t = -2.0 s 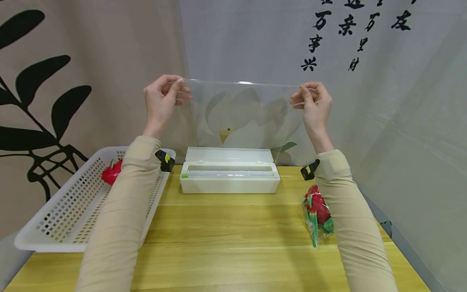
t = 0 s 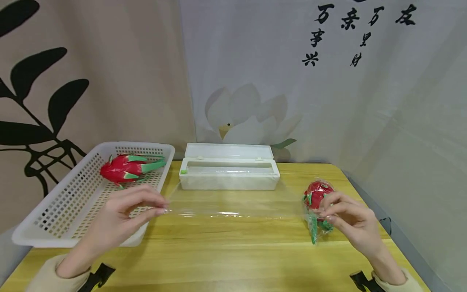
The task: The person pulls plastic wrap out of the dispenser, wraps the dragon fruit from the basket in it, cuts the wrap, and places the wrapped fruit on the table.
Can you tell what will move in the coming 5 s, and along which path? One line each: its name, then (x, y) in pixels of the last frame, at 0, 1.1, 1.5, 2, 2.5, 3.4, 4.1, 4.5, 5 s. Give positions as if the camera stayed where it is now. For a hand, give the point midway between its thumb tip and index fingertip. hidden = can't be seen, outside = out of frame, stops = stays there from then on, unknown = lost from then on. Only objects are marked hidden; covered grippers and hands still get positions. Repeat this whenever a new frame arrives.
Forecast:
clear plastic wrap sheet: (233, 197) (233, 228) stops
left hand: (163, 209) outside outside outside outside (192, 289) (186, 278) (179, 257) (138, 160)
right hand: (319, 216) (291, 277) (286, 286) (287, 290) (288, 280) (271, 271) stops

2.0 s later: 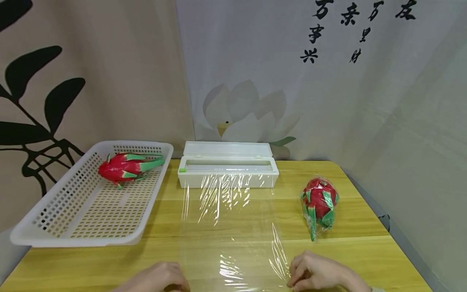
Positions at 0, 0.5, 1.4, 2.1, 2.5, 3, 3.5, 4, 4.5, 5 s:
red and green dragon fruit: (125, 168) (125, 168) (125, 168) (125, 168) (125, 168) (132, 167) (129, 167) (130, 168) (132, 158) (143, 150)
left hand: outside outside (192, 287) (185, 277) (178, 256) (136, 159) (127, 166) (126, 170) (128, 160) (136, 153)
right hand: (286, 288) (287, 277) (271, 269) stops

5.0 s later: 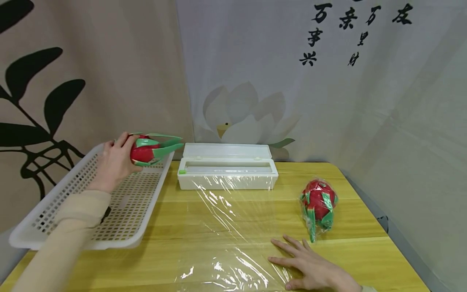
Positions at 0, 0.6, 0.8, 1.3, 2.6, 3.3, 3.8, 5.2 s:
clear plastic wrap sheet: (231, 231) (231, 231) (231, 231) (231, 231) (231, 231) (231, 231) (231, 231) (232, 216)
red and green dragon fruit: (143, 151) (165, 155) (173, 157) (197, 169) (233, 228) stops
left hand: (136, 154) (157, 157) (165, 159) (189, 172) (229, 228) (218, 249) outside (194, 241)

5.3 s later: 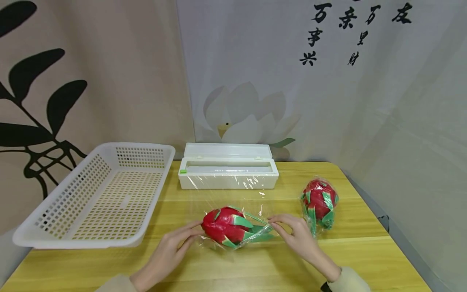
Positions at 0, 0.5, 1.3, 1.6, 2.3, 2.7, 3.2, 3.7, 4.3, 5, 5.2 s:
clear plastic wrap sheet: (232, 214) (232, 213) (232, 211) (232, 210) (232, 209) (232, 210) (232, 209) (232, 206) (235, 201) (236, 197) (236, 197)
red and green dragon fruit: (230, 227) (230, 227) (231, 225) (232, 221) (232, 220) (231, 220) (231, 219) (231, 215) (237, 206) (239, 201) (239, 200)
left hand: (196, 235) (202, 225) (204, 219) (203, 214) (206, 213) (210, 216) (210, 214) (212, 209) (218, 193) (223, 185) (223, 184)
right hand: (265, 223) (259, 219) (258, 216) (257, 214) (255, 213) (255, 212) (254, 212) (246, 222) (252, 214) (251, 207) (251, 206)

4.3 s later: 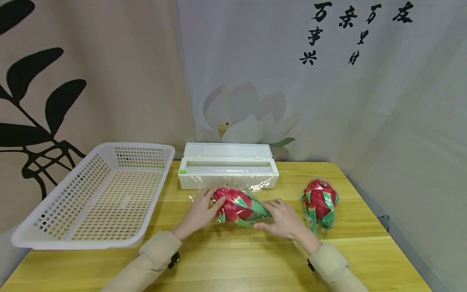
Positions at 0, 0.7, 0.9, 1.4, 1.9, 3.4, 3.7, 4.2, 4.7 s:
red and green dragon fruit: (237, 206) (239, 201) (239, 200) (240, 200) (241, 199) (242, 195) stops
small green cutter slider: (183, 172) (183, 172) (183, 172) (183, 172) (183, 172) (183, 171) (183, 171) (185, 171) (196, 171)
left hand: (218, 193) (223, 185) (223, 184) (220, 186) (190, 170) (180, 171) stops
right hand: (252, 214) (252, 207) (251, 206) (253, 206) (252, 191) (179, 179) (178, 178) (181, 176) (194, 175)

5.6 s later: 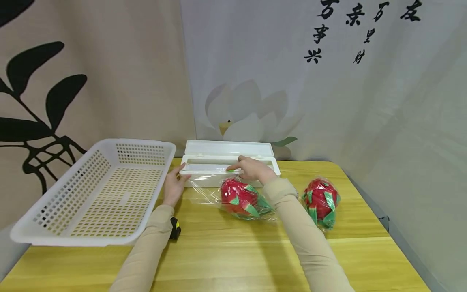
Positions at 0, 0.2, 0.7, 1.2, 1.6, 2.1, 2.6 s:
small green cutter slider: (228, 170) (230, 170) (246, 170) (254, 171) (258, 171) (259, 170) (270, 170)
right hand: (230, 173) (230, 174) (239, 174) (249, 174) (256, 171) (255, 173) (260, 173)

